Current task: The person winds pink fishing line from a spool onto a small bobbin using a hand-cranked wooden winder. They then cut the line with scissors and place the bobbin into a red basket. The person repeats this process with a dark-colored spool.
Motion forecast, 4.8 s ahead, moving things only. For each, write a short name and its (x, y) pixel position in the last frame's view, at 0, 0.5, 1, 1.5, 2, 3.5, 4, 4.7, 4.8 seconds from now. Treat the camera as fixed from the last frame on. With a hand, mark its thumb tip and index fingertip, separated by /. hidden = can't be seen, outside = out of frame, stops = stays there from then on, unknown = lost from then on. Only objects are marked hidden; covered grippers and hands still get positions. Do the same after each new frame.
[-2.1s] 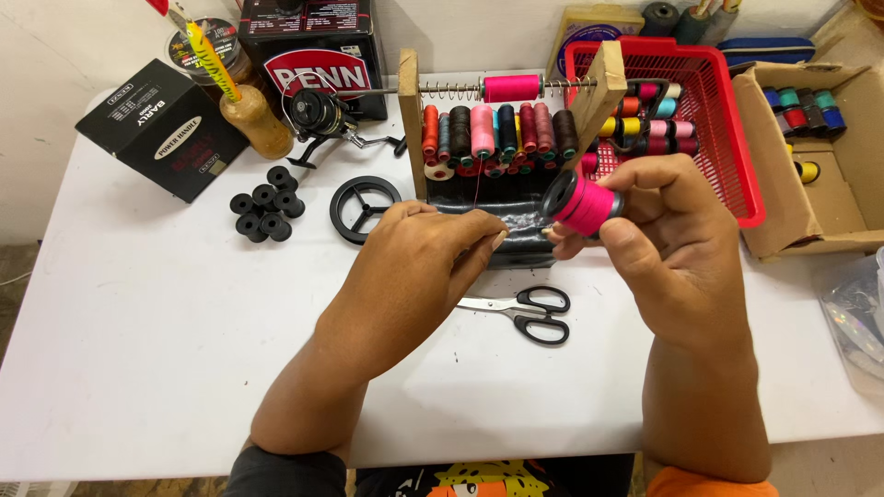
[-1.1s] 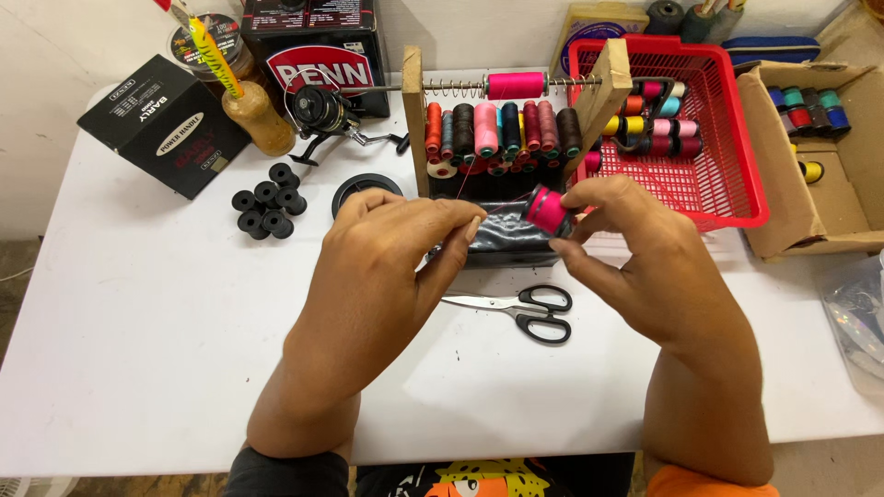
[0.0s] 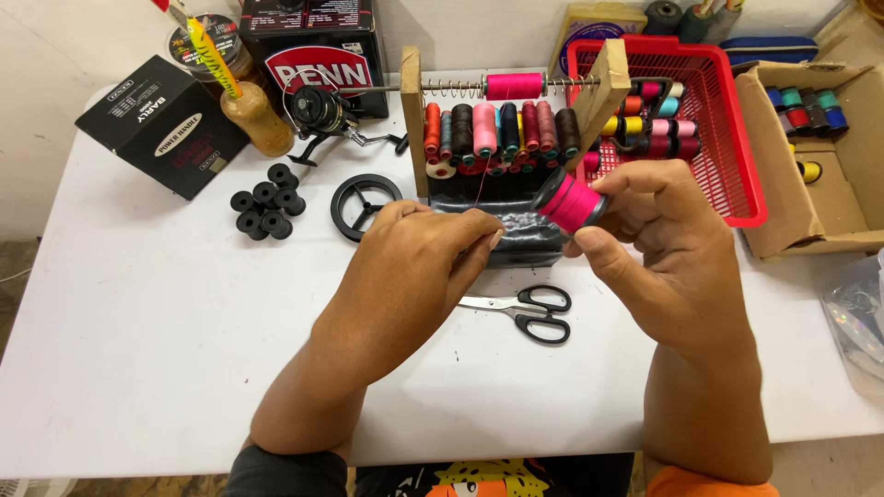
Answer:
small black bobbin with pink line: (570, 204) (551, 245) (533, 236) (532, 228) (560, 201) (559, 202) (562, 201) (557, 194) (557, 195)
left hand: (491, 239)/(492, 245) (500, 238)/(502, 233) (498, 233)/(502, 233) (501, 226)/(507, 223) (511, 232)/(513, 232) (522, 240)/(530, 232) (524, 239)/(531, 225) (523, 230)/(521, 231) (522, 229)/(521, 230)
right hand: (585, 233)/(605, 194) (572, 277)/(578, 226) (550, 271)/(551, 229) (553, 259)/(549, 228) (562, 236)/(582, 184) (575, 226)/(560, 188) (583, 221)/(564, 192) (570, 222)/(565, 173) (571, 217)/(558, 175)

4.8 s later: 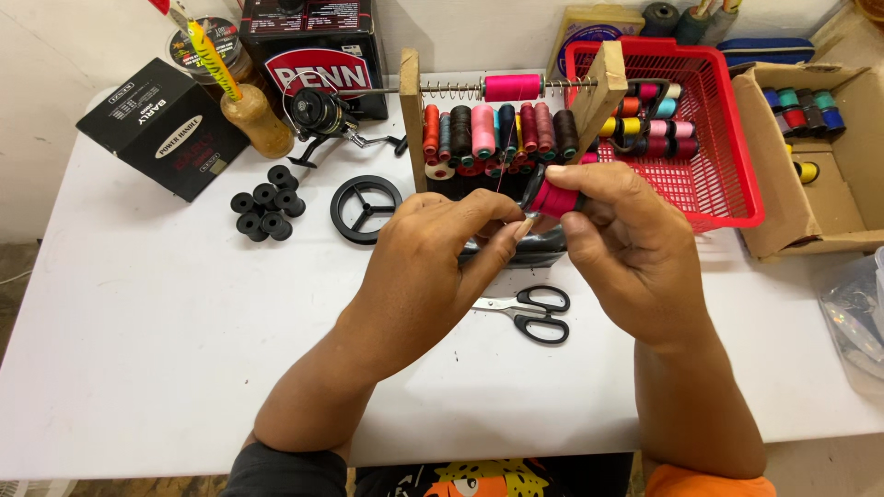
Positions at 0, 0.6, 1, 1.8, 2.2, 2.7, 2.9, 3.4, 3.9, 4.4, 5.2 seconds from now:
small black bobbin with pink line: (554, 195) (554, 192) (556, 189) (553, 190) (558, 191) (555, 193) (562, 191) (557, 192) (558, 186) (558, 177) (574, 175)
right hand: (568, 217)/(555, 176) (557, 219)/(555, 173) (557, 217)/(560, 169) (554, 217)/(555, 172) (562, 214)/(557, 172) (556, 216)/(550, 176) (553, 212)/(558, 181) (545, 218)/(554, 171) (553, 214)/(554, 159) (575, 190)/(559, 155) (560, 200)/(567, 146)

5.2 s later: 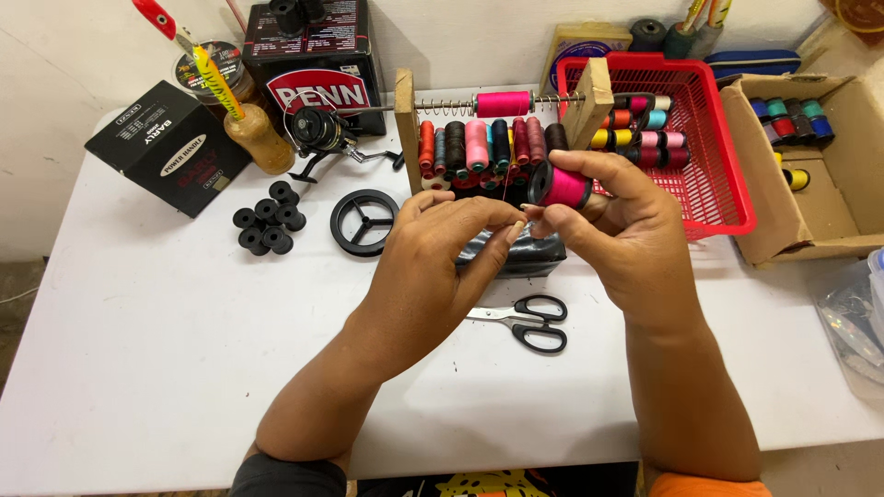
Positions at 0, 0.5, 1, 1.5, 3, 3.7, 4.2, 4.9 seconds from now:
small black bobbin with pink line: (561, 186) (557, 185) (570, 183) (562, 174) (559, 187) (559, 187) (588, 178) (526, 292)
left hand: (515, 232)/(520, 229) (512, 230)/(521, 225) (514, 233)/(520, 228) (512, 233)/(516, 237) (525, 242)/(535, 233) (521, 240)/(531, 234) (521, 243)/(518, 244) (477, 193)/(481, 187)
right hand: (548, 211)/(554, 160) (553, 204)/(548, 153) (553, 204)/(562, 155) (573, 188)/(576, 152) (541, 214)/(551, 162) (574, 197)/(557, 159) (598, 197)/(599, 158) (545, 322)/(531, 276)

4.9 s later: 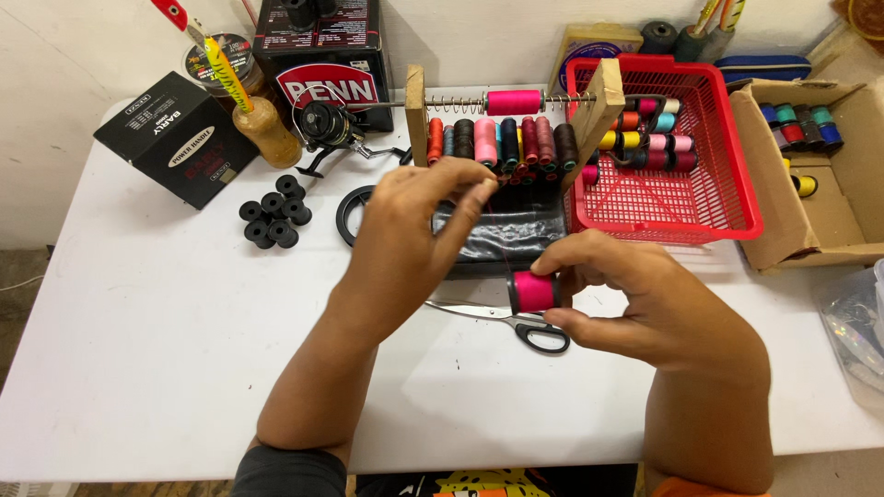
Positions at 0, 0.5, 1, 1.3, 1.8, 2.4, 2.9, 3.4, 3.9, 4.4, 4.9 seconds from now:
small black bobbin with pink line: (535, 291) (593, 190) (579, 221) (550, 274) (578, 207) (584, 216) (534, 288) (587, 197) (595, 199) (569, 241) (547, 245)
left hand: (489, 191)/(493, 185) (492, 246)/(497, 251) (500, 245)/(499, 244) (501, 225)/(499, 230) (492, 242)/(497, 248) (503, 259)/(502, 261) (487, 212)/(490, 213) (503, 271)/(508, 271) (510, 265)/(513, 265) (519, 243)/(517, 244) (501, 221)/(507, 217)
right hand: (553, 321)/(540, 275) (585, 226)/(611, 185) (583, 263)/(610, 208) (564, 313)/(569, 252) (576, 242)/(599, 201) (583, 257)/(616, 204) (553, 320)/(547, 281) (582, 231)/(612, 193) (602, 232)/(627, 194) (581, 275)/(598, 228) (556, 272)/(555, 236)

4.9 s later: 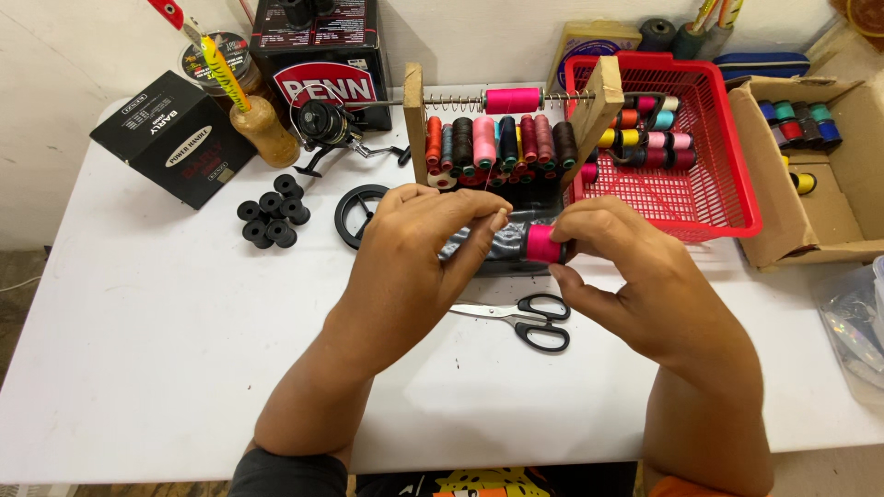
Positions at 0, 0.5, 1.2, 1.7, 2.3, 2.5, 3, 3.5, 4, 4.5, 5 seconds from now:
small black bobbin with pink line: (546, 244) (574, 198) (613, 175) (641, 171) (567, 295) (534, 314) (582, 189) (595, 200) (530, 305) (564, 204) (584, 202)
left hand: (500, 221)/(506, 216) (507, 252)/(516, 250) (480, 230)/(472, 245) (477, 227)/(473, 238) (484, 215)/(487, 215) (476, 207)/(482, 206) (503, 247)/(505, 244) (508, 253)/(513, 248) (506, 246)/(511, 242) (508, 251)/(510, 246) (510, 256)/(511, 256)
right hand: (555, 271)/(554, 235) (578, 223)/(585, 195) (607, 207)/(646, 175) (639, 210)/(692, 178) (603, 317)/(594, 270) (555, 330)/(543, 306) (576, 219)/(597, 186) (599, 242)/(638, 199) (550, 327)/(545, 296) (567, 228)/(576, 203) (591, 235)/(622, 201)

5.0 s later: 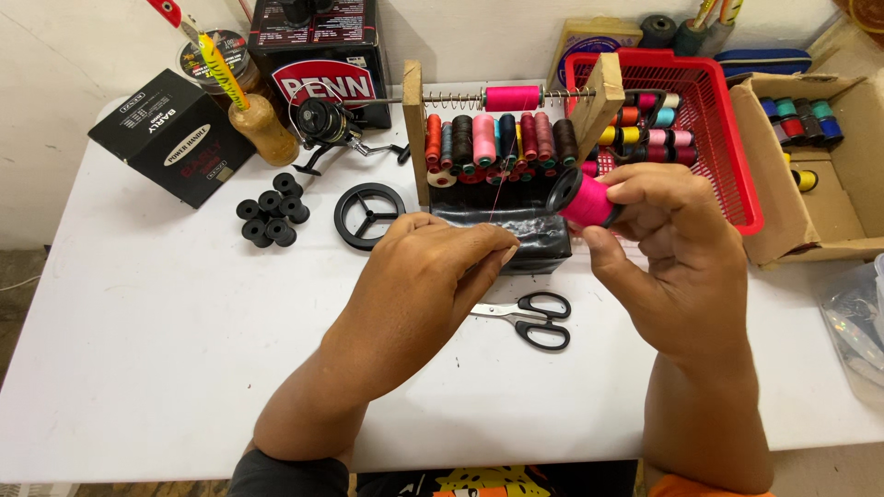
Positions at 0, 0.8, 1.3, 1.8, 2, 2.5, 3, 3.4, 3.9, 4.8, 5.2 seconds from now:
small black bobbin with pink line: (584, 200) (532, 263) (583, 186) (582, 212) (571, 233) (533, 248) (582, 196) (577, 219) (525, 312) (587, 207) (573, 235)
left hand: (509, 255)/(511, 255) (490, 232)/(493, 230) (495, 254)/(501, 249) (500, 245)/(501, 251) (498, 241)/(502, 241) (484, 234)/(489, 234) (488, 250)/(492, 254) (496, 248)/(497, 250) (488, 227)/(493, 225) (489, 257)/(493, 262) (501, 249)/(498, 256)
right hand: (591, 234)/(623, 199) (539, 293)/(542, 269) (585, 216)/(605, 183) (595, 247)/(624, 210) (589, 266)/(608, 229) (540, 276)/(540, 252) (586, 232)/(614, 197) (589, 257)/(618, 216) (541, 344)/(539, 309) (593, 244)/(624, 205) (590, 274)/(615, 231)

